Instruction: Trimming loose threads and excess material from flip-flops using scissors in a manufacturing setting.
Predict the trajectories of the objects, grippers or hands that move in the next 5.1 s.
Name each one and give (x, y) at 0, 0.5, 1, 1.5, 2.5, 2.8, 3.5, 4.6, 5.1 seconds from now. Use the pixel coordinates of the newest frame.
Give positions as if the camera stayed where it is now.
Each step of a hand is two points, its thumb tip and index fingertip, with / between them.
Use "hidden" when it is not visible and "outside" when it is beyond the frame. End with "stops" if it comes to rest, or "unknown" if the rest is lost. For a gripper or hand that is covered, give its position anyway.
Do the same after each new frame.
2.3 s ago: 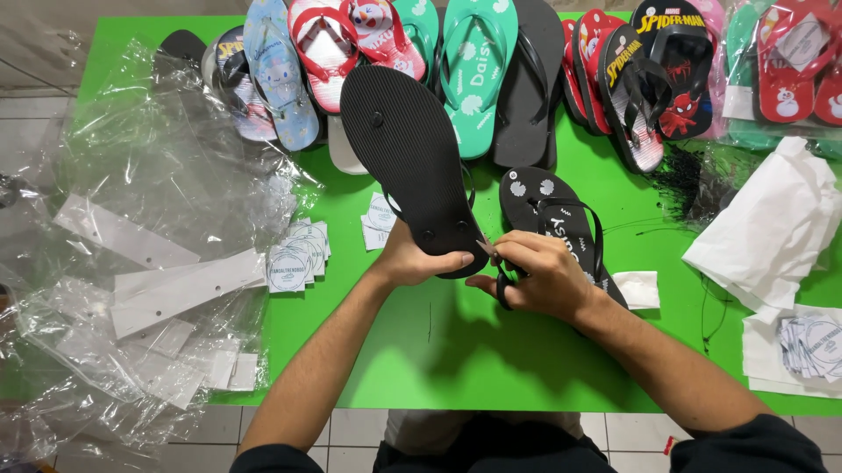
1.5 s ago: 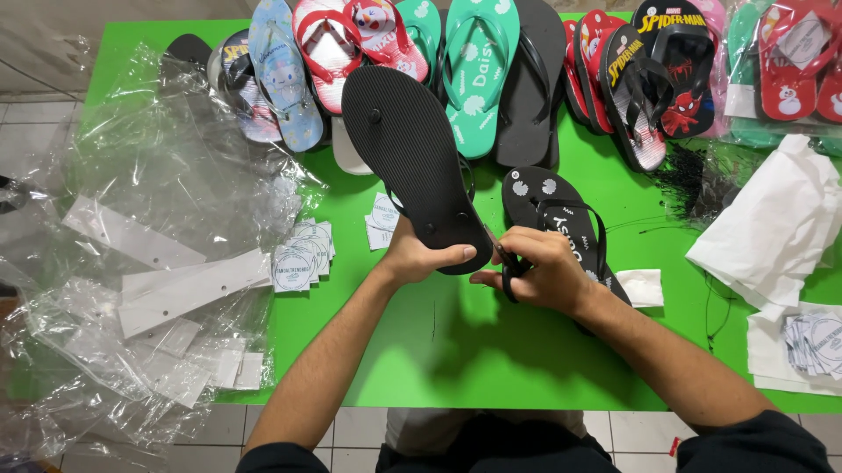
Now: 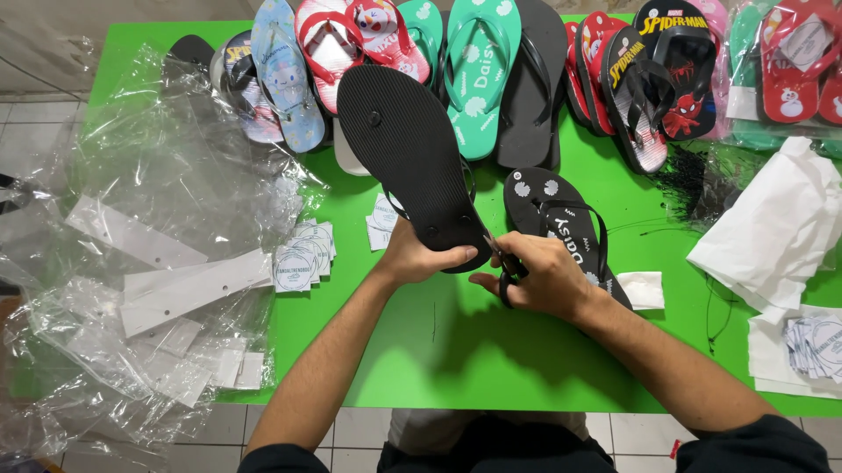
black flip-flop with ribbed sole: (412, 166) (416, 165) (418, 171) (419, 170) (419, 168) (424, 175) (431, 169) (425, 182) (432, 174)
black-handled scissors: (501, 261) (501, 267) (500, 271) (500, 271) (517, 259) (526, 261) (527, 253) (508, 270) (533, 253)
left hand: (477, 252)/(464, 220) (476, 259)/(464, 227) (480, 261)/(466, 232) (477, 263)/(463, 235) (479, 259)/(472, 224) (475, 244)/(471, 216) (454, 204)/(433, 179) (463, 227)/(444, 168) (479, 240)/(446, 167)
right hand: (478, 274)/(494, 260) (475, 286)/(498, 271) (476, 294)/(494, 272) (477, 291)/(491, 269) (486, 272)/(494, 254) (489, 269)/(500, 257) (494, 257)/(506, 249) (485, 268)/(490, 260) (494, 250)/(518, 254)

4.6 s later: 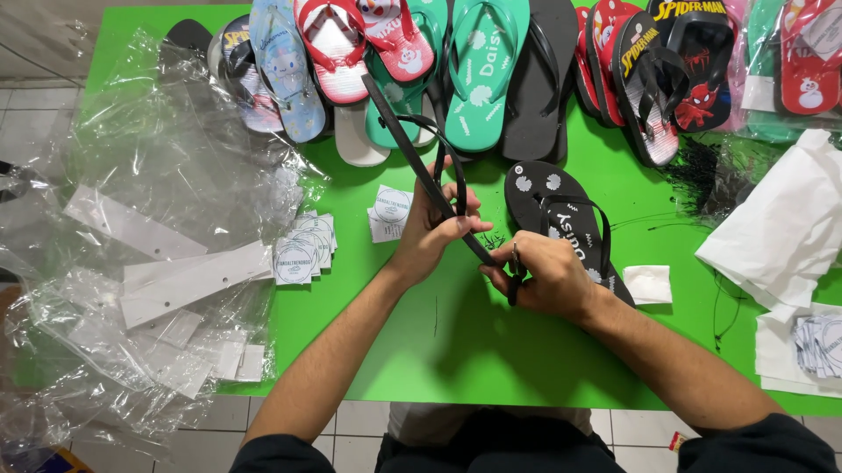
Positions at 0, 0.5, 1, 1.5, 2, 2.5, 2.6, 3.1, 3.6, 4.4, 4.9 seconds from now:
black flip-flop with ribbed sole: (429, 175) (436, 166) (408, 162) (397, 175) (398, 176) (404, 177) (405, 177) (403, 176) (403, 178) (390, 173) (378, 164)
black-handled scissors: (513, 265) (539, 249) (504, 273) (502, 282) (493, 297) (488, 294) (489, 294) (489, 294) (490, 297) (489, 291) (495, 278)
left hand: (468, 221)/(448, 160) (483, 235)/(451, 159) (457, 208)/(433, 162) (448, 218)/(412, 182) (442, 218)/(411, 194) (444, 218)/(418, 200) (444, 218)/(418, 198) (446, 219)/(416, 199) (446, 221)/(415, 202) (436, 218)/(405, 197) (424, 207)/(396, 192)
right hand: (489, 263)/(494, 255) (499, 246)/(523, 249) (474, 284)/(494, 276) (472, 294)/(489, 288) (461, 316)/(481, 306) (457, 311)/(481, 298) (458, 313)/(482, 298) (458, 314)/(481, 301) (461, 318)/(483, 302) (461, 322)/(482, 283) (463, 301)/(474, 269)

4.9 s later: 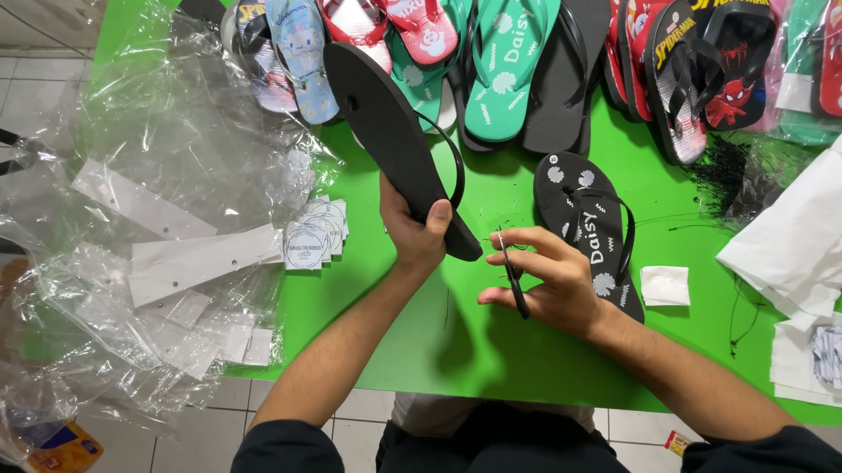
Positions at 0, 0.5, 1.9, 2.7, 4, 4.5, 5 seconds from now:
black flip-flop with ribbed sole: (399, 150) (397, 148) (409, 157) stops
left hand: (444, 197)/(415, 180) (446, 196)/(416, 180) (451, 199)/(423, 184) (446, 197)/(426, 186) (427, 185)/(424, 185) stops
right hand: (478, 294)/(491, 263) (484, 274)/(486, 248) (478, 280)/(491, 266) stops

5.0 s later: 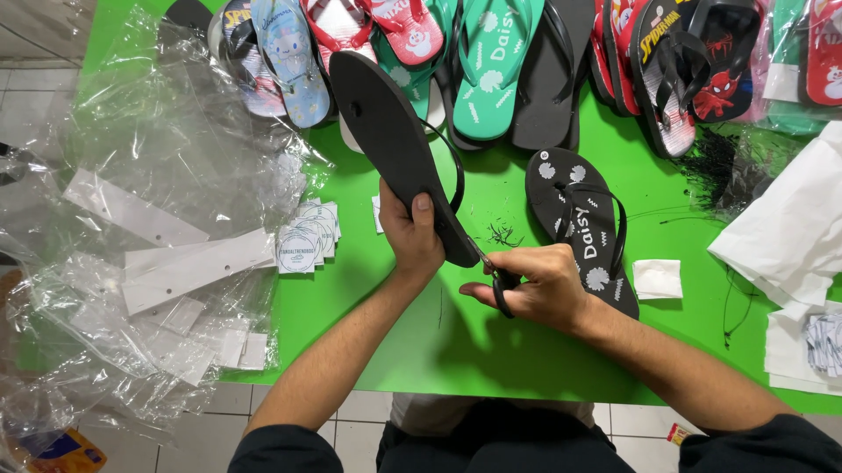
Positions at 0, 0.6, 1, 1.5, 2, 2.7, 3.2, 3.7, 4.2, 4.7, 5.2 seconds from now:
black flip-flop with ribbed sole: (401, 158) (402, 157) (405, 158) (405, 158) (408, 159) (409, 160) (411, 159) (416, 161) stops
left hand: (415, 185)/(414, 186) (418, 186)/(416, 186) (419, 188)/(417, 188) (418, 189)/(418, 185) (423, 189)/(420, 184) (424, 191)/(420, 184) (426, 192)/(422, 185) (434, 196)/(427, 187) (429, 195)/(426, 188) (434, 198)/(429, 189) (439, 201)/(432, 190)

